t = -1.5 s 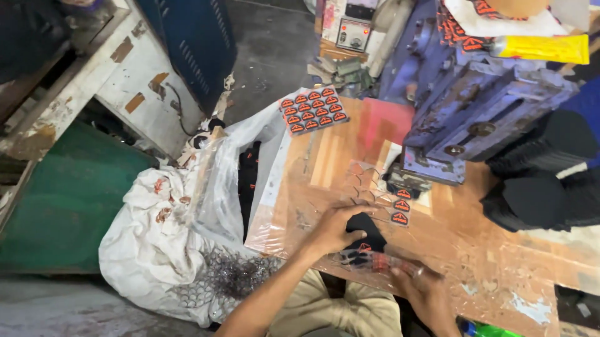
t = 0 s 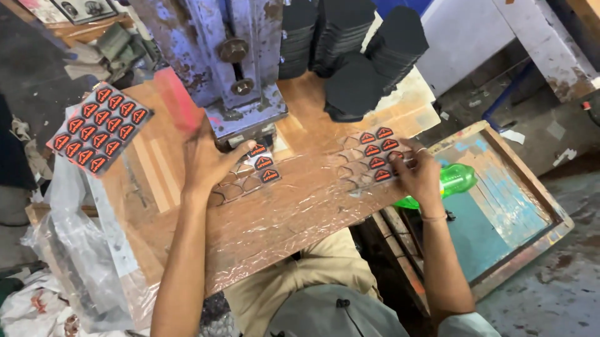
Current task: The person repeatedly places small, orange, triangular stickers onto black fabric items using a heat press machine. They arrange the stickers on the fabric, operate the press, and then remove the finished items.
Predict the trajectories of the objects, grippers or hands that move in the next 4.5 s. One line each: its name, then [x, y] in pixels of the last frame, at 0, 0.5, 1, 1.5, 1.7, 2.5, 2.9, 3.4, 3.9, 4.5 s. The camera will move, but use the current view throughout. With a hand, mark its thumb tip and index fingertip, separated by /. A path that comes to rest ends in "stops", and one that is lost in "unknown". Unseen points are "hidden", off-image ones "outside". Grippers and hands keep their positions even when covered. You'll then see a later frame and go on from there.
clear sheet with two columns of orange stickers: [370, 161] [367, 168] [367, 168] [367, 168] [367, 168] [367, 168] [391, 165] [257, 181] [255, 169] [257, 162]
clear sheet with one column of orange stickers: [244, 174] [227, 188] [142, 245] [151, 237] stops
black fabric piece: [246, 142] [209, 150] [146, 200] [157, 194] stops
black fabric piece: [354, 82] [353, 96] [256, 152] [261, 152] stops
black fabric piece: hidden hidden [350, 157] [350, 157] [350, 157] [363, 93] [360, 83] stops
left hand: [252, 144]/[221, 120] [228, 165]/[206, 140] [211, 182]/[170, 151] [259, 179]/[244, 150] [259, 180]/[244, 151] [260, 181]/[247, 155] [261, 180]/[248, 153] [256, 185]/[248, 157] stops
right hand: [393, 158]/[402, 142] [357, 132]/[358, 117] [273, 195]/[268, 159] [272, 180]/[268, 143] [272, 178]/[268, 145] [384, 80]/[391, 92] [414, 171]/[422, 175] [292, 176]/[288, 174] [291, 157]/[290, 134] [292, 154]/[290, 132]

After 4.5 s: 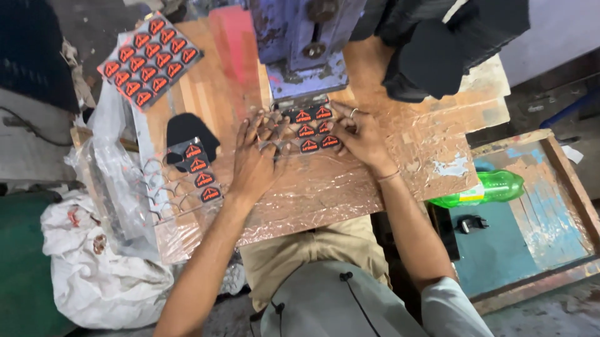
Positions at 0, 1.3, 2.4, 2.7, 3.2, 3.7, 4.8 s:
clear sheet with two columns of orange stickers: [296, 127] [270, 139] [270, 139] [270, 139] [296, 124] [195, 186] [185, 176]
clear sheet with one column of orange stickers: [180, 180] [247, 212] [377, 162] [387, 160] [413, 152] stops
black fabric piece: [191, 139] [258, 165] [110, 183] hidden hidden hidden hidden
black fabric piece: [304, 113] [304, 113] [304, 113] [304, 113] [290, 103] [180, 145] [181, 139]
black fabric piece: [427, 58] [427, 58] [427, 58] [427, 58] [427, 58] [317, 148] [297, 106]
left hand: [287, 147]/[287, 119] [264, 155]/[263, 151] [101, 190]/[80, 188] [181, 134]/[141, 111] [299, 104]/[281, 63] [194, 169]/[167, 135] [289, 138]/[280, 109]
right hand: [329, 125]/[331, 101] [267, 238]/[262, 224] [421, 138]/[422, 139] [434, 139]/[433, 139] [444, 123]/[473, 88] [322, 187]/[323, 171] [312, 140]/[314, 109]

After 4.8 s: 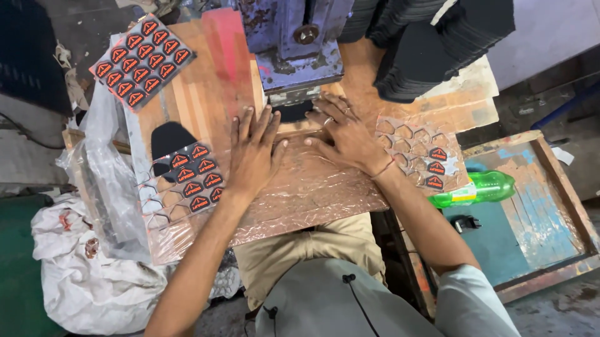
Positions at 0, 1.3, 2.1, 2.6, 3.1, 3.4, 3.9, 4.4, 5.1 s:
clear sheet with two columns of orange stickers: [180, 185] [180, 185] [180, 185] [193, 184] [276, 208] [269, 213] [350, 161] [367, 158] [397, 153]
clear sheet with one column of orange stickers: [411, 154] [270, 117] [270, 114] [261, 115] [261, 115] [261, 115] [261, 115] [261, 115] [259, 123]
black fabric piece: [175, 149] [175, 149] [175, 149] [186, 148] [260, 170] [275, 155] [90, 192] hidden hidden
black fabric piece: [293, 112] [291, 112] [291, 112] [291, 112] [291, 112] [291, 112] [291, 112] [291, 112] [273, 109]
left hand: [286, 144]/[277, 115] [282, 144]/[280, 115] [281, 139]/[280, 112] [208, 156]/[177, 131] [270, 178]/[267, 163] [274, 147]/[265, 142] [82, 197]/[54, 193] [260, 122]/[215, 73] [278, 118]/[262, 77]
right hand: [308, 145]/[310, 115] [312, 126]/[311, 108] [310, 124]/[310, 108] [340, 160]/[336, 146] [295, 174]/[291, 163] [295, 235]/[283, 222] [389, 138]/[387, 129] [405, 133]/[409, 121] [421, 91]/[422, 70]

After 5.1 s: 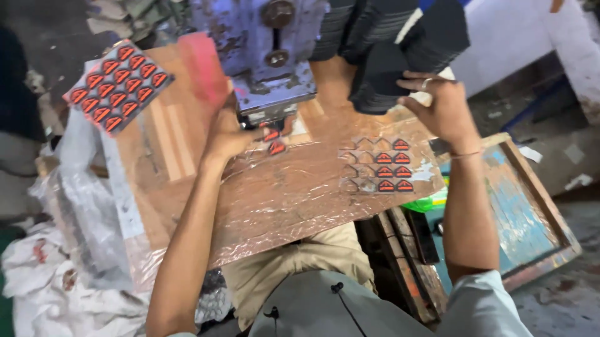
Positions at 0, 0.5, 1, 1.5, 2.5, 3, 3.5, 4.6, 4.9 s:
clear sheet with two columns of orange stickers: [375, 166] [375, 166] [375, 166] [375, 166] [274, 127] [276, 126] [278, 128] stops
clear sheet with one column of orange stickers: [249, 137] [173, 200] [165, 194] [165, 194] [165, 194] [165, 194] [165, 194] [238, 208] [236, 251]
black fabric piece: [262, 123] [180, 167] [177, 164] [177, 164] [177, 164] [177, 164] [177, 164] [257, 161] [260, 165]
black fabric piece: [384, 70] [292, 167] [278, 122] stops
left hand: [268, 131]/[251, 93] [185, 187]/[152, 146] [275, 154]/[263, 122] [278, 155]/[266, 126] [275, 157]/[267, 127] [274, 154]/[268, 127] [274, 155]/[269, 127] [248, 148]/[262, 156] [256, 153]/[254, 145]
right hand: [402, 100]/[400, 80] [310, 217]/[309, 185] [292, 154]/[294, 119] [310, 161]/[319, 133] [310, 129]/[306, 108] [313, 128]/[310, 107] [313, 132]/[311, 109] [263, 178]/[262, 169] [280, 249]/[271, 240]

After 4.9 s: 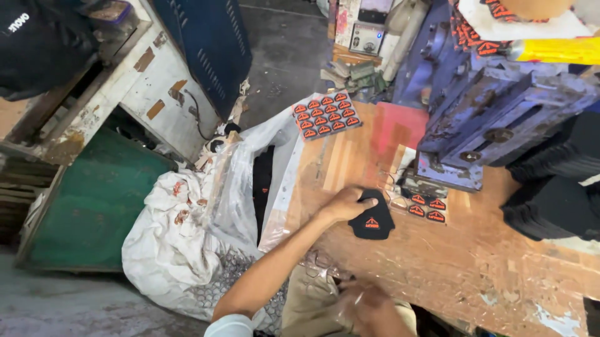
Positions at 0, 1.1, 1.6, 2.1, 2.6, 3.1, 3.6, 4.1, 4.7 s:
clear sheet with two columns of orange stickers: [411, 199] [396, 196] [379, 204] [298, 197] stops
clear sheet with one column of orange stickers: [328, 271] [493, 261] [547, 268] [547, 268] [547, 268] [547, 268] [423, 203] [405, 176] [408, 175]
black fabric piece: [419, 195] [419, 195] [387, 193] [305, 180] stops
black fabric piece: hidden [524, 194] [530, 197] [410, 239] [417, 196] stops
left hand: [375, 204]/[375, 197] [391, 216]/[402, 200] [372, 218]/[387, 210] [319, 237]/[319, 203] [402, 222]/[407, 192] [402, 219]/[405, 190] [400, 223]/[406, 195] [406, 220]/[409, 191] [408, 218]/[411, 188]
right hand: [354, 297]/[351, 284] [528, 265]/[530, 259] [540, 233]/[546, 214] [408, 297]/[419, 265] [424, 227]/[436, 200] [522, 283]/[575, 284] [439, 223]/[437, 204] [428, 202]/[432, 198] [429, 203]/[429, 198]

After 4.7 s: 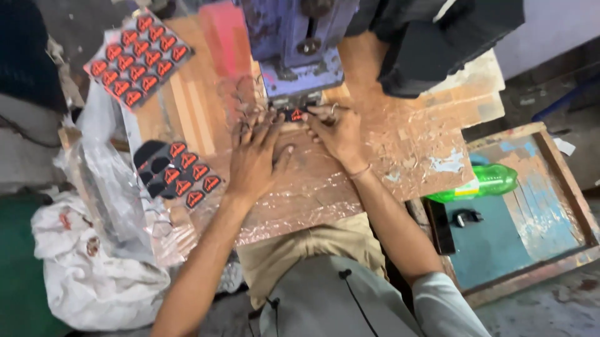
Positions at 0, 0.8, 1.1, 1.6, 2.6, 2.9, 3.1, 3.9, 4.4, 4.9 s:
clear sheet with two columns of orange stickers: [171, 185] [147, 205] [269, 201] [276, 196] [372, 158] [400, 156] [400, 156] [400, 156] [400, 156] [432, 157]
clear sheet with one column of orange stickers: [264, 105] [257, 105] [257, 105] [257, 105] [257, 105] [255, 103] [260, 114] [165, 179] stops
black fabric piece: [161, 167] [130, 192] [258, 179] [276, 168] hidden hidden hidden hidden hidden hidden
black fabric piece: [294, 112] [294, 112] [294, 112] [294, 112] [294, 112] [287, 110] [287, 115] [189, 164] stops
black fabric piece: hidden hidden hidden hidden hidden [416, 57] [414, 63] [292, 115] [296, 112] [299, 115]
left hand: [291, 149]/[279, 115] [157, 203]/[142, 193] [270, 191]/[249, 159] [275, 143]/[258, 170] [252, 155]/[236, 129] [280, 125]/[290, 107] [269, 137]/[288, 121] [281, 152]/[262, 114] [291, 150]/[282, 117] [288, 151]/[281, 121]
right hand: [307, 120]/[307, 113] [347, 178]/[346, 162] [290, 185]/[285, 158] [304, 201]/[308, 191] [402, 145]/[405, 134] [437, 118]/[460, 92] [422, 98]/[428, 69] [303, 160]/[308, 121] [309, 145]/[311, 117] [440, 167]/[474, 152]

